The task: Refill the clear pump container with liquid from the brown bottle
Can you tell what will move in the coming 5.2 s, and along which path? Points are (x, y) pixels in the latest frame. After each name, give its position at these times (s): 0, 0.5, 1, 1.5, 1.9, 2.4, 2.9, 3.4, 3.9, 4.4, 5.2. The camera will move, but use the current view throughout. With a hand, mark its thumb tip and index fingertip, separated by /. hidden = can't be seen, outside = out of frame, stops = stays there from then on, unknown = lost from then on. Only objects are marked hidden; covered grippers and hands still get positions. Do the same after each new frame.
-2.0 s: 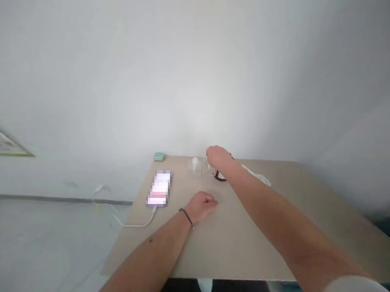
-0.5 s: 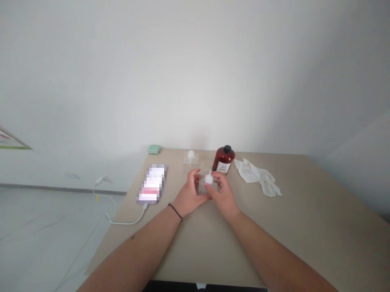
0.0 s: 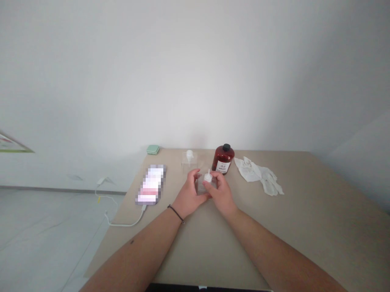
left hand: (210, 195)/(199, 170) (207, 193)/(212, 173) (207, 194)/(212, 175) (207, 195)/(212, 175) (207, 196)/(211, 175) (207, 195)/(210, 174) (207, 195)/(210, 172) stops

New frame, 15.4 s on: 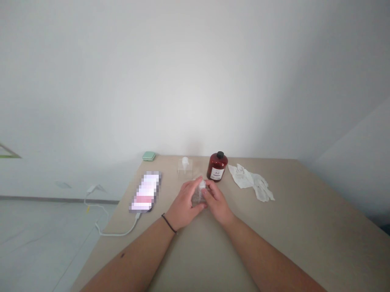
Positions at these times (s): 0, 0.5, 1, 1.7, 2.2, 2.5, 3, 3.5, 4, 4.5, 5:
white pump head with tube: (202, 185) (202, 186) (202, 185) (204, 187) (203, 185) (206, 185) (213, 184) (217, 184) (223, 182) (230, 179) (258, 167)
right hand: (203, 189)/(200, 186) (201, 190)/(201, 185) (203, 188)/(201, 185) (200, 192)/(198, 185) (202, 190)/(198, 183) (204, 190)/(203, 183) (211, 188)/(209, 181) (215, 187)/(214, 180) (220, 184)/(219, 179) (229, 180)/(226, 177) (251, 167)/(255, 161)

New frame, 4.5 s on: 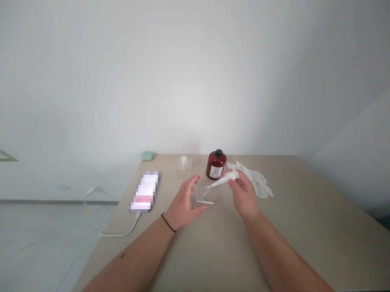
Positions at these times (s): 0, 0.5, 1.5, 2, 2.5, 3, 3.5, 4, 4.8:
clear square plastic container: (204, 195) (203, 195) (204, 194) (202, 194) (201, 195) (201, 195) (201, 195) (201, 180) (203, 179)
white pump head with tube: (229, 177) (257, 164) (236, 173) hidden hidden hidden hidden hidden hidden
brown bottle with black cap and white label: (216, 165) (216, 165) (216, 165) (216, 165) (216, 165) (217, 165) (222, 166) (235, 180) (234, 179)
left hand: (206, 207)/(197, 176) (205, 206)/(197, 176) (204, 205)/(198, 177) (204, 205)/(198, 176) (202, 205)/(197, 176) (202, 205)/(197, 176) (198, 207)/(193, 174) (197, 190)/(187, 162) (201, 186)/(195, 162)
right hand: (228, 177)/(225, 175) (249, 164)/(253, 158) (239, 180)/(234, 171) (236, 175)/(231, 171) (224, 175)/(226, 171) (211, 171)/(226, 156) (213, 171)/(227, 157) (225, 185)/(236, 168) (225, 184)/(235, 167)

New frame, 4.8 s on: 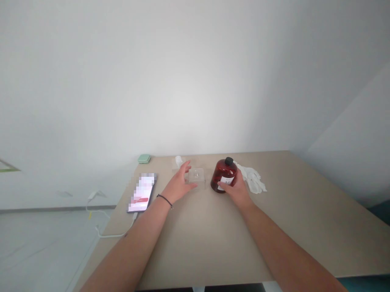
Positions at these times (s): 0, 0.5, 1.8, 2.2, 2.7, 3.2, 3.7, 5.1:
brown bottle with black cap and white label: (224, 175) (224, 175) (224, 176) (223, 177) (217, 181) (200, 192) (197, 198) (199, 200)
left hand: (196, 185)/(190, 162) (194, 186)/(187, 161) (194, 184)/(185, 160) (195, 184)/(184, 161) (194, 184)/(185, 163) (206, 202)/(195, 173) (208, 210)/(200, 183) (208, 213)/(202, 185)
right hand: (218, 181)/(228, 165) (219, 181)/(228, 165) (218, 182)/(228, 165) (218, 183)/(228, 165) (213, 190)/(221, 168) (197, 209)/(203, 179) (202, 191)/(200, 182) (202, 191)/(200, 182)

